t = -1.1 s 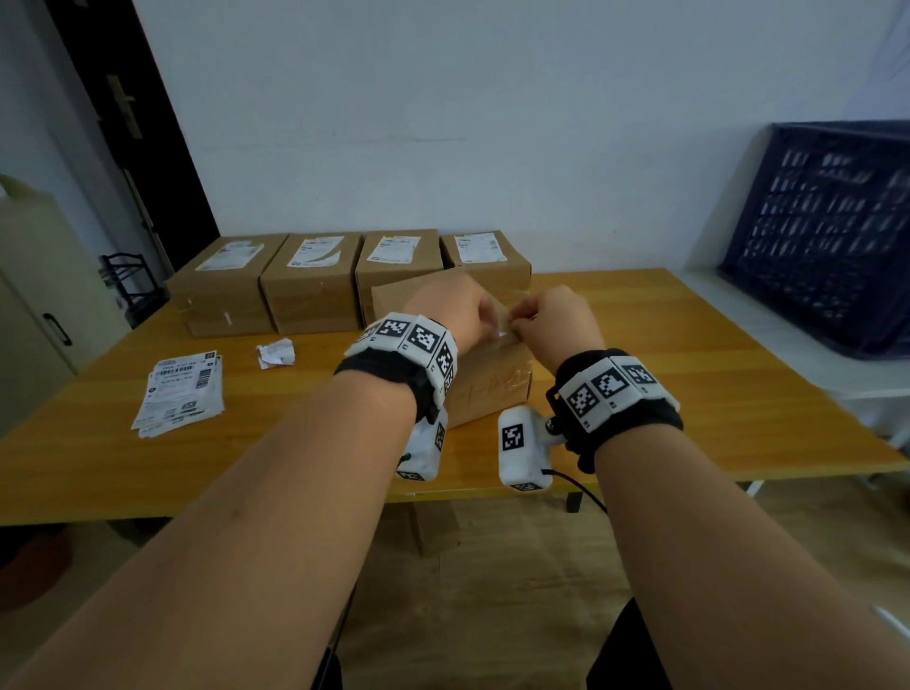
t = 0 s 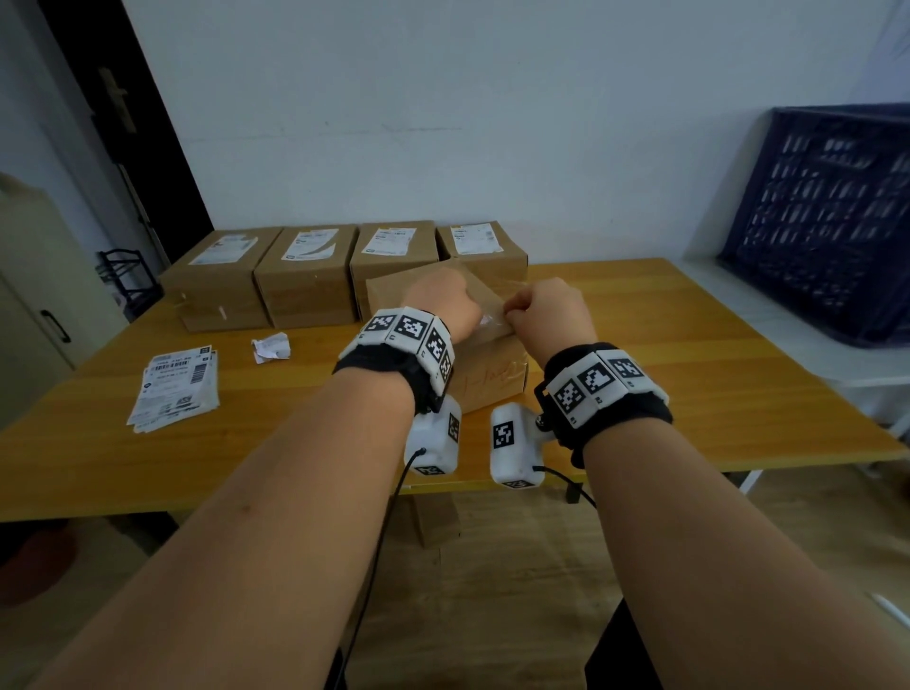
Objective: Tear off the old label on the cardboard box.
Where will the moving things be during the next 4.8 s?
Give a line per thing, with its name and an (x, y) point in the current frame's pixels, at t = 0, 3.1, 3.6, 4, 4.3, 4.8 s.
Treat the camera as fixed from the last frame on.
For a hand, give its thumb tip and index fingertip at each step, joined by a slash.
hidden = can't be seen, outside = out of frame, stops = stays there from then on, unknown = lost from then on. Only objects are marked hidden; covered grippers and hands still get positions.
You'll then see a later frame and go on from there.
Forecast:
brown cardboard box: (462, 339) (382, 316) (382, 316) (382, 316) (382, 316) (438, 341)
right hand: (521, 307)/(502, 308) (260, 338)/(258, 349) (267, 338)/(280, 343) (301, 289)/(295, 298) (379, 262)/(363, 275) (473, 312)/(470, 311)

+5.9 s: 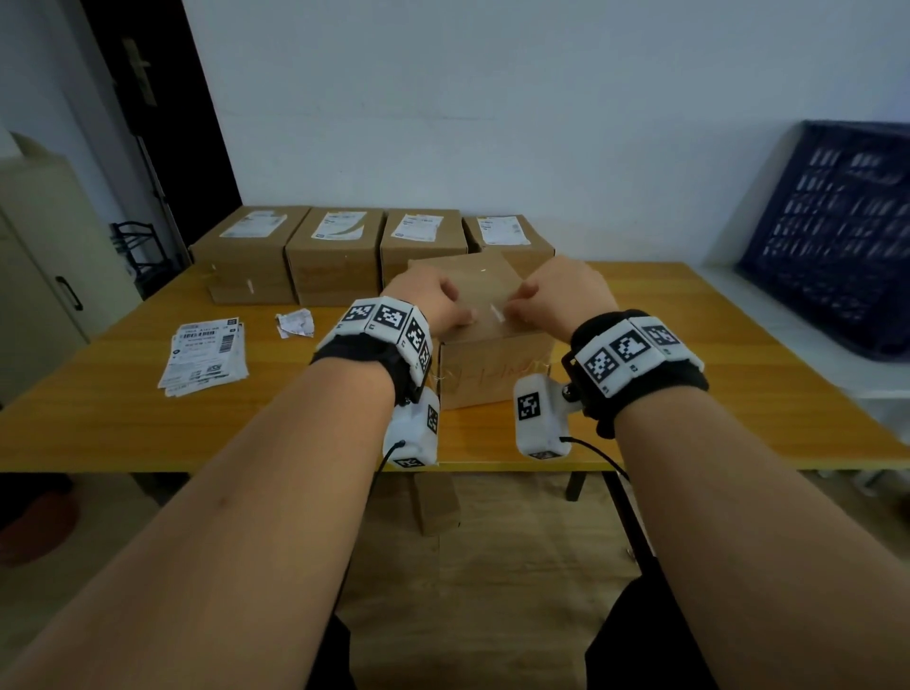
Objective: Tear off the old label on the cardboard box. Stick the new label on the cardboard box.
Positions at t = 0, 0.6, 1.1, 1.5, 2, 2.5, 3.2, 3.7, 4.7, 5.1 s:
brown cardboard box: (481, 330) (490, 332) (450, 331) (478, 329) stops
white printed shipping label: (205, 351) (205, 351) (205, 351) (205, 351) (205, 351) (198, 351) (202, 334) (327, 250) (429, 229) (428, 220)
left hand: (478, 309)/(456, 291) (479, 310)/(462, 291) (413, 262)/(421, 268) (264, 281)/(292, 271) (138, 362)/(154, 362) (154, 367)/(165, 370) (180, 323)/(187, 348) (303, 275)/(313, 280) (417, 243)/(425, 242) (413, 230)/(419, 226)
right hand: (509, 302)/(508, 310) (541, 304)/(528, 295) (489, 265)/(481, 257) (375, 260)/(363, 255) (233, 353)/(234, 342) (225, 367)/(233, 361) (244, 303)/(227, 318) (396, 285)/(390, 256) (503, 259)/(497, 257) (480, 264)/(471, 274)

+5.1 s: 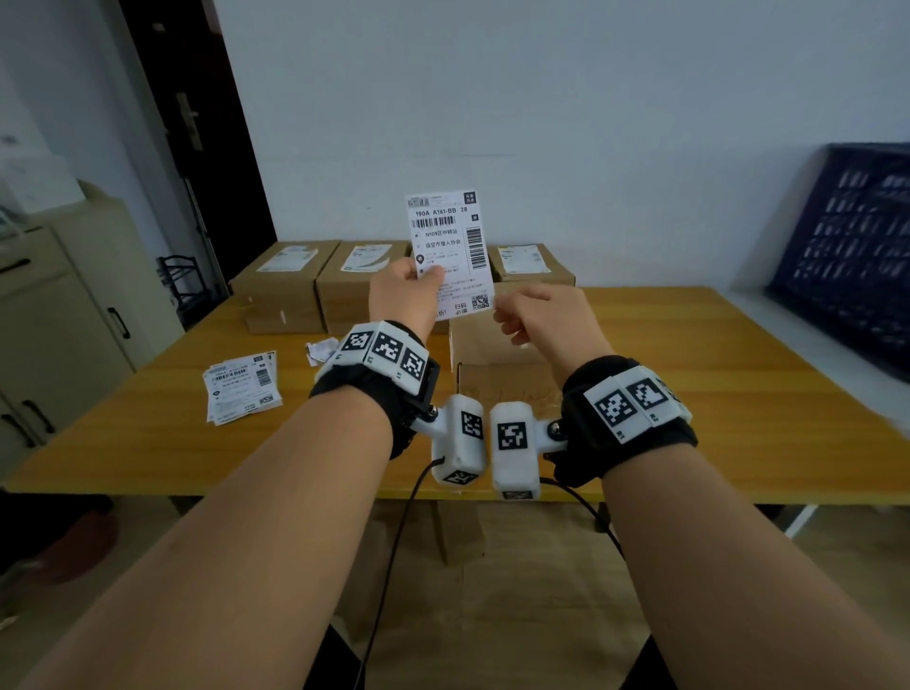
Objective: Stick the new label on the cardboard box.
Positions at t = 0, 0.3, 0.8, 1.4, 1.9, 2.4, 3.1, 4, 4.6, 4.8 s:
white printed shipping label: (449, 255) (467, 268) (517, 271) (537, 292) (544, 295) (544, 295) (541, 294) (508, 288) (452, 275) (397, 273)
translucent label backing paper: hidden hidden hidden hidden hidden hidden hidden (531, 291) (486, 276) (449, 275)
left hand: (435, 264)/(441, 261) (467, 282)/(428, 252) (513, 308)/(521, 299) (517, 307)/(520, 305) (515, 306)/(525, 303) (513, 305)/(526, 301) (522, 299)/(528, 307) (459, 267)/(466, 273) (399, 262)/(406, 266) (342, 259)/(348, 265)
right hand: (500, 296)/(491, 306) (511, 305)/(503, 315) (524, 313)/(514, 323) (526, 312)/(516, 318) (527, 313)/(516, 318) (529, 312)/(518, 321) (526, 309)/(520, 321) (536, 304)/(524, 310) (517, 283)/(523, 274) (499, 276)/(490, 266)

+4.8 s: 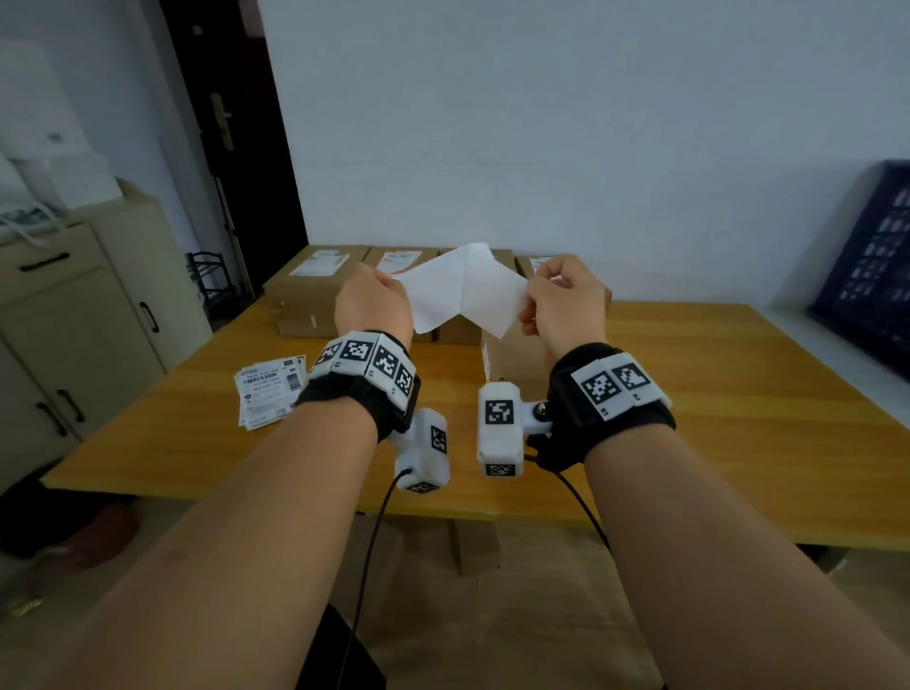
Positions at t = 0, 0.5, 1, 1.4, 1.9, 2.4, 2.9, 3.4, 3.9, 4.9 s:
white printed shipping label: (437, 286) (319, 288) (275, 298) (304, 284) (396, 260) (518, 227) (562, 252) (553, 259) (562, 261) (554, 320)
translucent label backing paper: (493, 292) (405, 290) (393, 345) (363, 389) stops
left hand: (382, 270)/(386, 276) (240, 287)/(249, 284) (198, 306)/(207, 300) (237, 284)/(248, 288) (344, 251)/(351, 256) (474, 265)/(462, 270) (524, 260)/(518, 266) (535, 264)/(535, 268) (536, 268)/(536, 277) (529, 333)/(504, 343)
right hand: (543, 293)/(534, 283) (458, 305)/(442, 287) (422, 347)/(412, 329) (396, 332)/(389, 326) (402, 241)/(396, 269) (519, 252)/(513, 256) (579, 282)/(586, 279) (589, 288)/(586, 284) (584, 298)/(591, 307) (583, 347)/(588, 354)

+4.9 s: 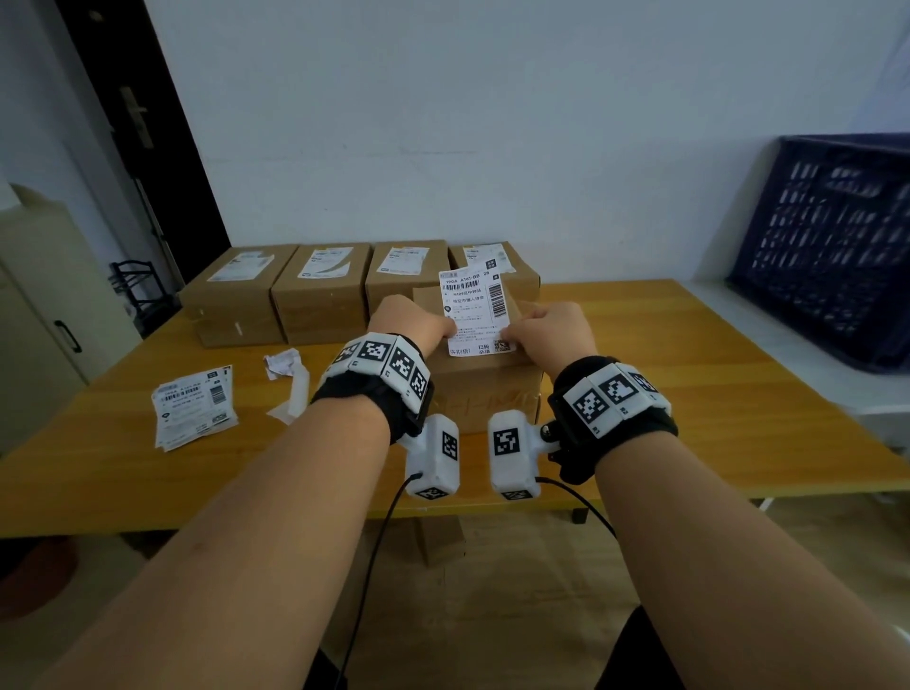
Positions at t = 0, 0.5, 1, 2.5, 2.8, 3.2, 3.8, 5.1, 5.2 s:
white printed shipping label: (476, 309) (476, 311) (474, 312) (477, 327) (473, 327) (475, 324) (467, 324) stops
left hand: (454, 324)/(430, 336) (453, 326)/(433, 338) (453, 328)/(436, 336) (463, 324)/(464, 304) (476, 321)/(461, 301) (466, 318)/(453, 297) (459, 340)/(443, 316) (451, 317)/(442, 309) (450, 317)/(444, 304)
right hand: (506, 333)/(510, 341) (508, 333)/(511, 340) (505, 333)/(508, 339) (500, 309)/(482, 293) (491, 321)/(492, 304) (501, 314)/(490, 301) (500, 326)/(491, 305) (503, 315)/(496, 295) (502, 309)/(494, 291)

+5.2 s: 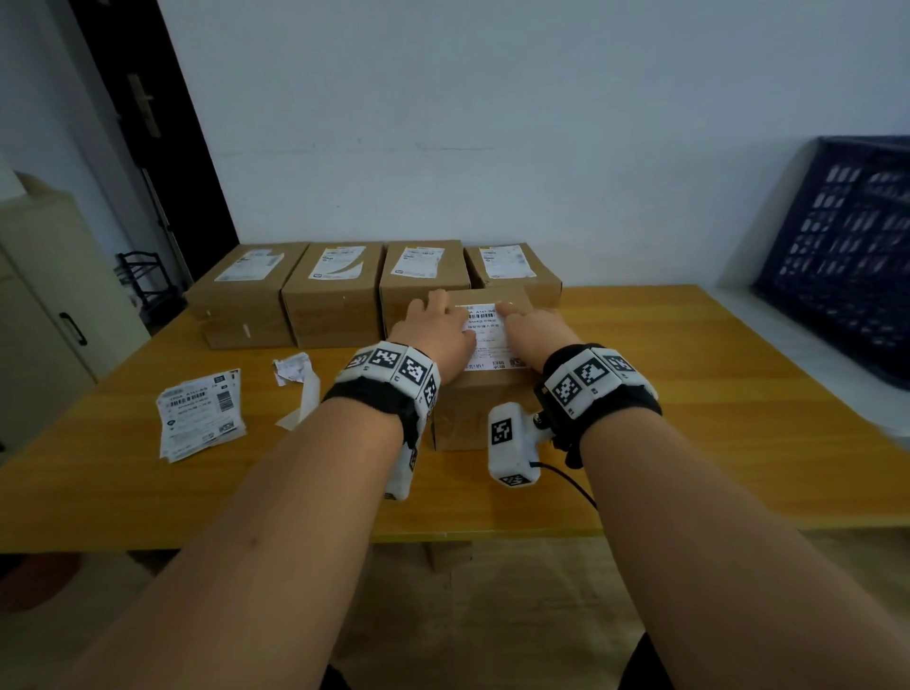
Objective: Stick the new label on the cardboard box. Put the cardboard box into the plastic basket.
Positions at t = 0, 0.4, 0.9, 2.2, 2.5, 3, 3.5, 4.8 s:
brown cardboard box: (481, 368) (481, 368) (481, 368) (492, 368) (504, 341) (622, 248) (696, 216) outside
white printed shipping label: (488, 337) (493, 337) (493, 336) (492, 338) (510, 325) (629, 263) (708, 224) outside
left hand: (471, 326)/(464, 312) (478, 322)/(482, 306) (483, 321)/(463, 298) (465, 343)/(418, 337) (481, 337)/(438, 322) (605, 296)/(549, 262) (690, 230)/(642, 211) outside
right hand: (525, 319)/(516, 297) (505, 317)/(502, 311) (516, 319)/(503, 305) (532, 344)/(525, 347) (543, 343)/(548, 337) (670, 293)/(692, 261) (746, 242)/(742, 225) outside

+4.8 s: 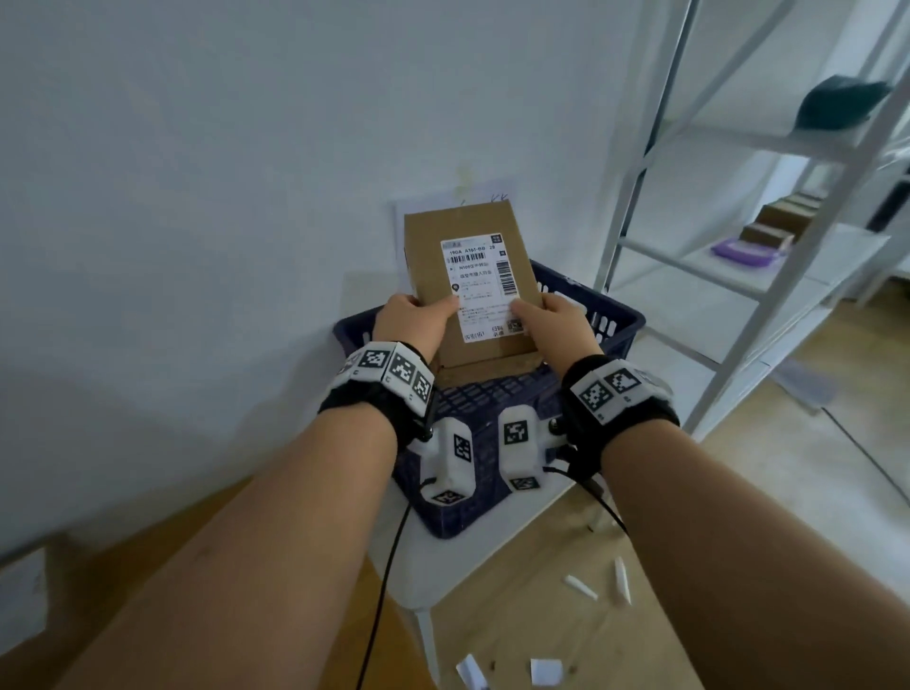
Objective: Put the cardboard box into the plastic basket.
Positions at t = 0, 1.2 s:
brown cardboard box: (472, 292) (445, 370)
white printed shipping label: (481, 287) (451, 353)
right hand: (516, 300)/(513, 302) (474, 357)/(479, 358)

